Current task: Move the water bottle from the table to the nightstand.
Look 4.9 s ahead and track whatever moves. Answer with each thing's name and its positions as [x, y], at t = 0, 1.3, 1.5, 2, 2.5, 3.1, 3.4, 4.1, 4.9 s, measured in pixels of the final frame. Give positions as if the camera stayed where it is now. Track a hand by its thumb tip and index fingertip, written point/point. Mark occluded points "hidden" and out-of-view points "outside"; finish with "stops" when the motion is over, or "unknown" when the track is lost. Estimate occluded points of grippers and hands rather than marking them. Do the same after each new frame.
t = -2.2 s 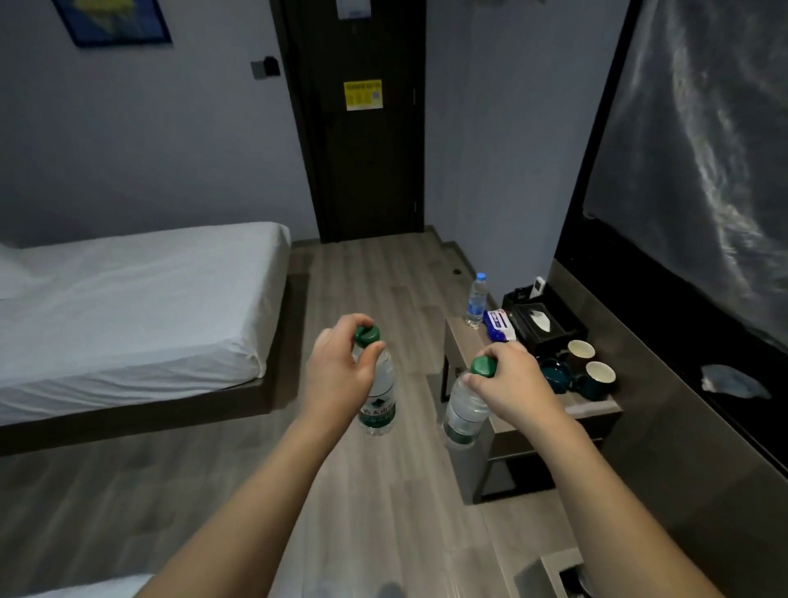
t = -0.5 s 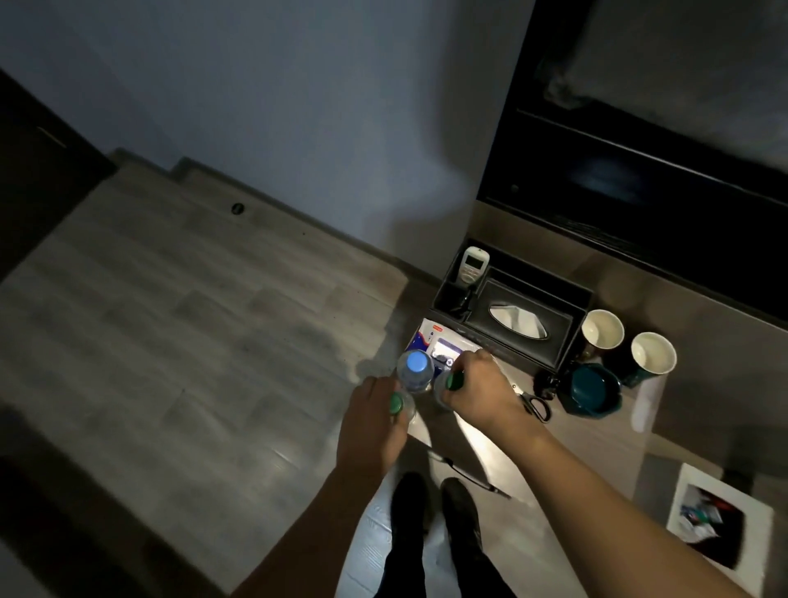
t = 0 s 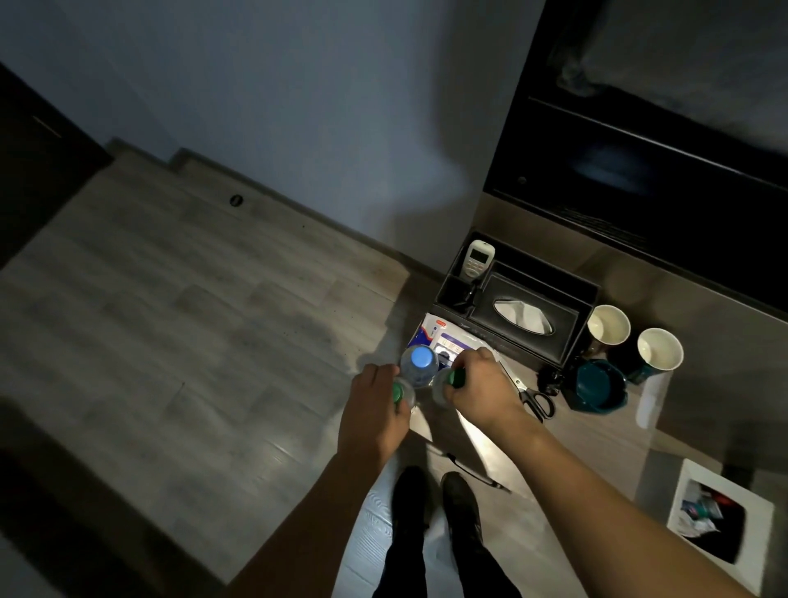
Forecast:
green-capped water bottle: [401, 395] [384, 386] stops
left hand: [402, 406]/[398, 375] outside outside unknown
right hand: [445, 378]/[456, 368] outside outside unknown

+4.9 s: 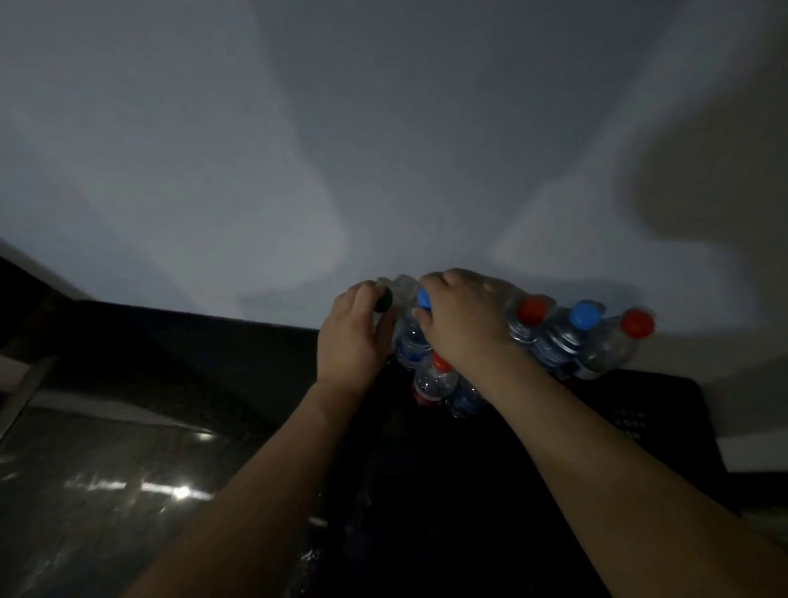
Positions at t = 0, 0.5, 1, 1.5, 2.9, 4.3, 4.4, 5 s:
green-capped water bottle: [384, 308] [334, 412] hidden hidden hidden outside outside outside
blue-capped water bottle: [414, 335] [403, 380] outside hidden outside outside outside outside
left hand: [392, 310]/[383, 296] [315, 392]/[293, 385] unknown
right hand: [415, 302]/[426, 277] [398, 357]/[418, 336] unknown

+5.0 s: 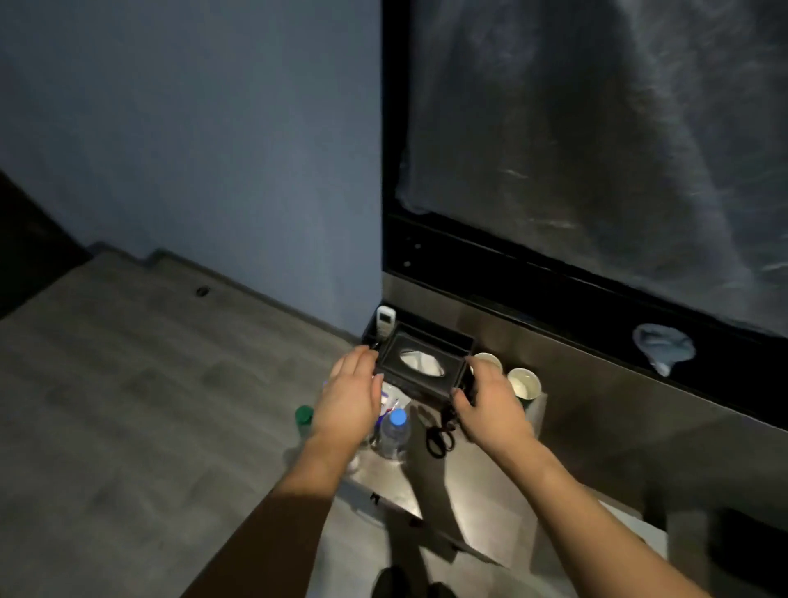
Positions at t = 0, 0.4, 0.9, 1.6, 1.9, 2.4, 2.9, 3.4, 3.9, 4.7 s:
left hand: [379, 373]/[371, 356] [570, 402]/[566, 380] outside unknown
right hand: [454, 389]/[465, 357] [662, 459]/[690, 424] outside unknown

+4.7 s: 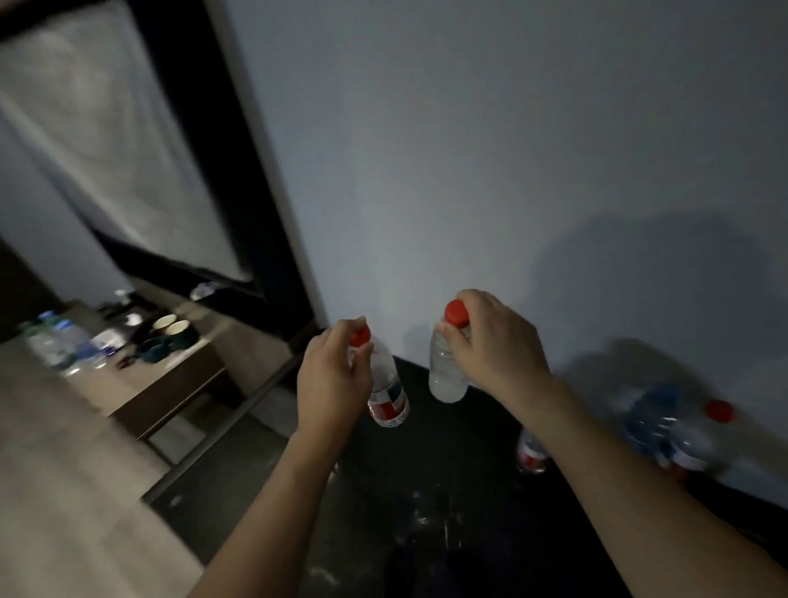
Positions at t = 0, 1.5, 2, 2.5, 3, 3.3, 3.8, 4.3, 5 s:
red-capped bottle with red label: [383, 382] outside outside outside [30, 332] [42, 332] [20, 323] outside hidden
red-capped unlabeled bottle: [448, 358] outside outside [4, 332] [60, 337] [68, 333] [52, 327] hidden hidden
left hand: [372, 344]/[365, 319] outside outside outside [34, 335]/[34, 330] [47, 335]/[47, 331] [26, 328]/[34, 319] [59, 284]/[68, 279] [8, 412]/[36, 397]
right hand: [440, 321]/[454, 302] outside outside [1, 327]/[13, 320] [57, 335]/[69, 331] [62, 332]/[73, 329] [55, 320]/[72, 315] [58, 287]/[75, 274] outside

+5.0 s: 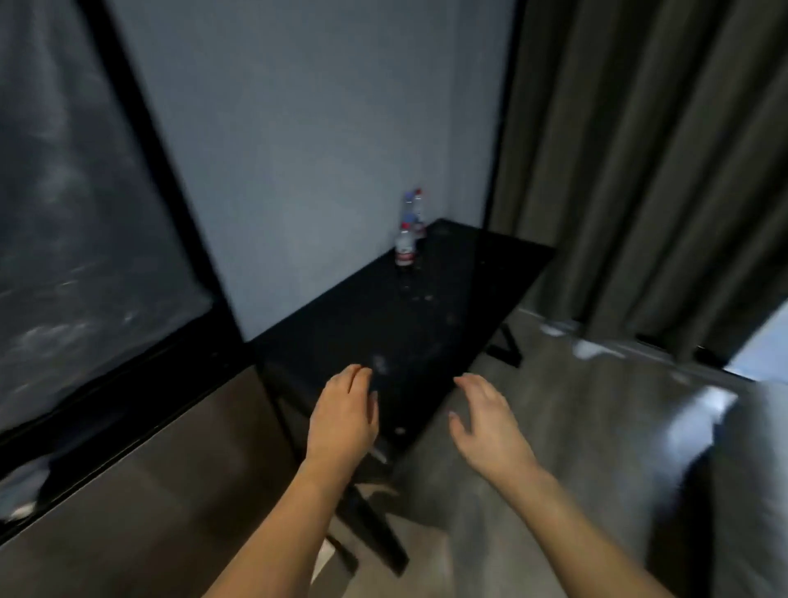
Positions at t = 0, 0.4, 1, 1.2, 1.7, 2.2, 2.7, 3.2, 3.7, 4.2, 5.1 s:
blue-capped water bottle: [409, 210] [409, 210] [409, 210] [409, 210] [409, 210] [409, 210] [409, 210] [412, 206] [453, 196] [520, 212] [571, 444]
red-capped bottle with red label: [419, 215] [419, 215] [419, 215] [419, 215] [419, 215] [419, 215] [419, 215] [417, 211] [454, 188] [501, 214] [505, 410]
left hand: [378, 390]/[369, 365] [575, 353]/[568, 334] [629, 268]/[627, 259] [624, 257]/[621, 249] [575, 211]/[569, 207] [506, 197]/[497, 194] [448, 189]/[440, 186] [414, 201]/[408, 197] [447, 188]/[443, 184] [512, 204]/[509, 198] [551, 454]/[549, 463]
right hand: [450, 413]/[456, 376] [632, 390]/[642, 363] [672, 284]/[682, 271] [663, 268]/[672, 257] [602, 219]/[601, 210] [527, 196]/[519, 190] [462, 182]/[453, 177] [418, 197]/[412, 195] [450, 174]/[450, 172] [499, 199]/[492, 196] [501, 411]/[478, 413]

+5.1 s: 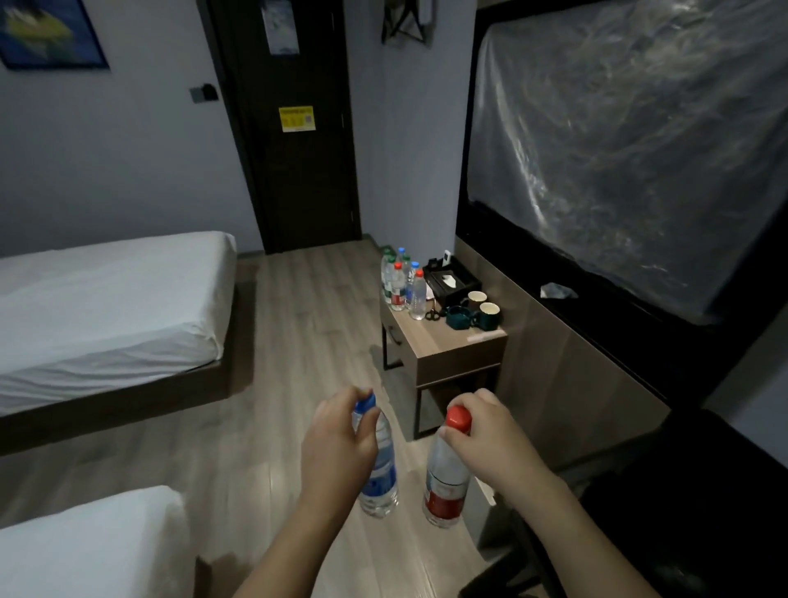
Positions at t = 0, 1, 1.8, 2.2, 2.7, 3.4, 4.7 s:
blue-capped water bottle: [377, 459] [362, 262] [403, 268] [404, 271] [404, 267] [398, 237] hidden
red-capped bottle with red label: [448, 471] [391, 277] [422, 275] [422, 275] [420, 270] [418, 242] hidden
left hand: [379, 411]/[374, 395] [366, 254]/[367, 248] [400, 272]/[403, 271] [402, 277]/[408, 274] [401, 277]/[410, 271] [462, 246]/[473, 241] unknown
right hand: [437, 424]/[444, 403] [398, 273]/[404, 268] [424, 279]/[430, 280] [424, 283]/[432, 282] [421, 283]/[435, 277] [465, 270]/[484, 268] unknown

